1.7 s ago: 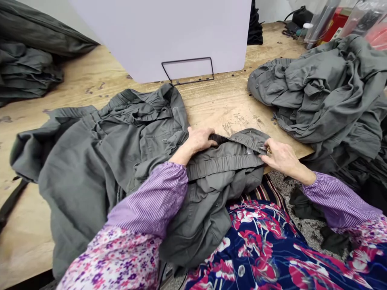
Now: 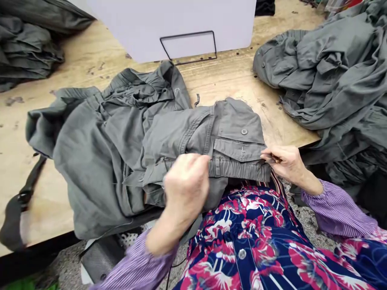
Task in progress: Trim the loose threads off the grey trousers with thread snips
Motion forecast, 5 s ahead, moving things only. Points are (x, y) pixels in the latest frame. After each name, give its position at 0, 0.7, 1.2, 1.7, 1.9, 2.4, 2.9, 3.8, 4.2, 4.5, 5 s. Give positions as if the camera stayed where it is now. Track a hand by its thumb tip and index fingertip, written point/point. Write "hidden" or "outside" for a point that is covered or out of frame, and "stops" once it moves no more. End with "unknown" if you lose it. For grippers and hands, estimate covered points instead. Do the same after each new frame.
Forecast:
grey cargo trousers: (200, 149) (198, 152) (198, 153) (196, 154) (195, 154) (197, 151) (198, 151) (196, 147) (194, 148) stops
thread snips: (272, 158) (239, 158) (276, 154) (253, 145) (248, 146) (309, 172) (257, 165) (244, 131) (245, 131) (257, 133) (253, 136)
left hand: (206, 163)/(208, 160) (232, 159)/(221, 156) (239, 151)/(230, 155) (244, 157)/(238, 154) (243, 160)/(237, 154) (243, 159)/(235, 157) (237, 157)/(240, 162) (236, 130)/(237, 135) (233, 127)/(235, 127) (240, 127)/(237, 128) (241, 129)/(236, 120)
right hand: (265, 158)/(263, 159) (248, 154)/(246, 156) (258, 164)/(265, 167) (242, 148)/(242, 145) (239, 145)/(244, 150) (304, 174)/(315, 177) (257, 161)/(256, 155) (245, 135)/(251, 136) (247, 133)/(250, 135) (245, 136)/(249, 133) (245, 133)/(248, 138)

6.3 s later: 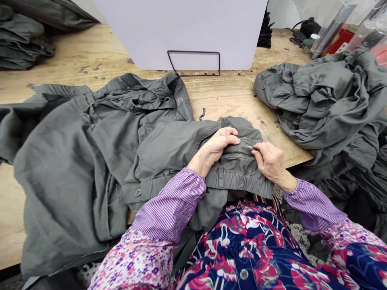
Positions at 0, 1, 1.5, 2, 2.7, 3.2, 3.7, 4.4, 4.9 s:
grey cargo trousers: (192, 161) (194, 162) (206, 157) (220, 156) (218, 157) (209, 162) (205, 164) stops
thread snips: (251, 148) (270, 137) (285, 165) (277, 170) (279, 171) (257, 159) (276, 138) (286, 142) (286, 144)
left hand: (240, 143)/(238, 135) (231, 129)/(230, 129) (261, 148)/(261, 142) (271, 157)/(265, 153) (263, 171)/(262, 174) (258, 182)/(258, 176) (255, 180)/(257, 172) (261, 172)/(261, 180) (285, 218)/(280, 225)
right hand: (253, 152)/(252, 151) (268, 143)/(270, 140) (274, 165)/(274, 169) (278, 175)/(277, 171) (279, 173)/(277, 175) (260, 161)/(259, 160) (264, 148)/(269, 151) (271, 148)/(276, 152) (273, 150)/(276, 153)

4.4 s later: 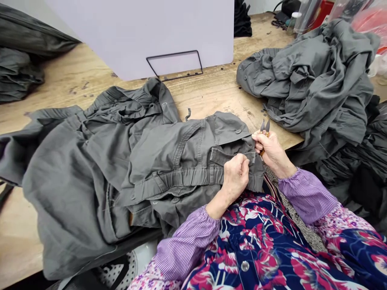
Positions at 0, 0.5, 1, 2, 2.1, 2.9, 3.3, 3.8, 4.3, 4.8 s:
grey cargo trousers: (190, 163) (192, 163) (186, 165) (193, 166) (190, 165) (187, 167) (185, 169) (181, 159) (188, 166) (179, 161)
thread snips: (265, 129) (267, 131) (244, 138) (250, 145) (249, 141) (262, 117) (259, 136) (220, 168) (241, 129) (239, 125)
left hand: (246, 162)/(248, 169) (270, 201)/(265, 208) (218, 147)/(212, 143) (201, 116)/(201, 119) (235, 153)/(237, 157) (253, 155)/(253, 149) (247, 150)/(253, 152) (226, 160)/(230, 161) (233, 148)/(235, 154) (215, 125)/(213, 127)
right hand: (251, 136)/(258, 140) (255, 138)/(259, 141) (242, 137)/(239, 141) (240, 147)/(246, 151) (240, 144)/(244, 147) (249, 123)/(255, 126) (242, 136)/(246, 142) (224, 161)/(223, 169) (236, 124)/(237, 132) (233, 123)/(240, 131)

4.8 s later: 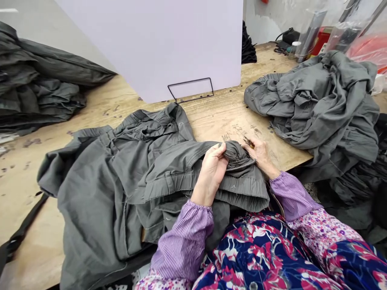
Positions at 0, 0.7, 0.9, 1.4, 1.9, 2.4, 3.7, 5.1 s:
thread snips: (249, 143) (253, 146) (255, 150) (259, 151) (259, 149) (247, 160) (244, 158) (238, 207)
left hand: (227, 144)/(226, 146) (225, 143)/(225, 155) (226, 146)/(227, 154) (246, 160)/(243, 158) (236, 161)/(237, 169) (235, 156)/(234, 165) (220, 158)/(222, 165) (229, 160)/(229, 156)
right hand: (244, 141)/(250, 148) (241, 154)/(247, 154) (244, 156)/(250, 156) (248, 154)/(251, 156) (247, 154)/(252, 154) (250, 164)/(251, 160) (247, 163)/(250, 161) (237, 194)/(235, 197)

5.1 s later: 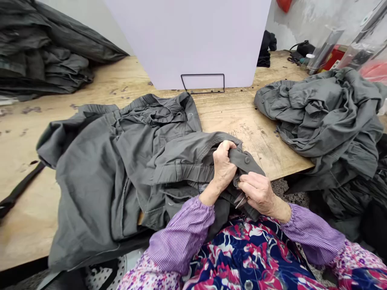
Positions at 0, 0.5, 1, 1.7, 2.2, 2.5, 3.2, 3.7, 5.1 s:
grey cargo trousers: (200, 168) (205, 171) (203, 172) (201, 173) (201, 172) (201, 172) (205, 174) stops
thread snips: (241, 201) (253, 158) (262, 158) (264, 170) (255, 160) (259, 158) (263, 159) (269, 163) (266, 173)
left hand: (237, 155)/(237, 151) (244, 164)/(244, 167) (235, 152)/(233, 152) (236, 163)/(231, 149) (223, 171)/(220, 162) (224, 167)/(222, 162) (234, 159)/(236, 161) (231, 154)/(226, 155) (245, 155)/(246, 160)
right hand: (241, 188)/(238, 191) (254, 157)/(249, 155) (251, 158)/(252, 153) (255, 164)/(252, 168) (247, 166)/(247, 160) (248, 163)/(249, 165) (249, 166)/(254, 162) (253, 162)/(255, 163) (262, 172)/(265, 178)

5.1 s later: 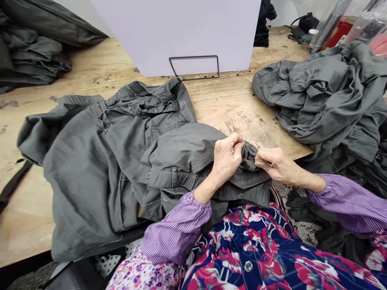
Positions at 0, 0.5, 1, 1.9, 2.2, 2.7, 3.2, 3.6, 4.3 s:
grey cargo trousers: (201, 165) (200, 164) (204, 161) (209, 164) (209, 165) (204, 169) (204, 169) (202, 167) (215, 175)
thread snips: (264, 162) (265, 153) (308, 138) (255, 166) (275, 166) (276, 162) (274, 164) (283, 150) (292, 143)
left hand: (241, 144)/(243, 150) (243, 142)/(242, 147) (254, 144)/(258, 142) (251, 151)/(247, 149) (252, 151)/(241, 144) (258, 157)/(258, 156) (258, 156)/(257, 152) (245, 152)/(237, 150) (243, 164)/(245, 164)
right hand: (259, 161)/(262, 167) (263, 152)/(266, 160) (289, 134)/(291, 143) (258, 167)/(253, 170) (260, 166)/(263, 166) (267, 163)/(272, 169) (265, 167)/(269, 174) (276, 149)/(280, 155) (277, 140)/(279, 145)

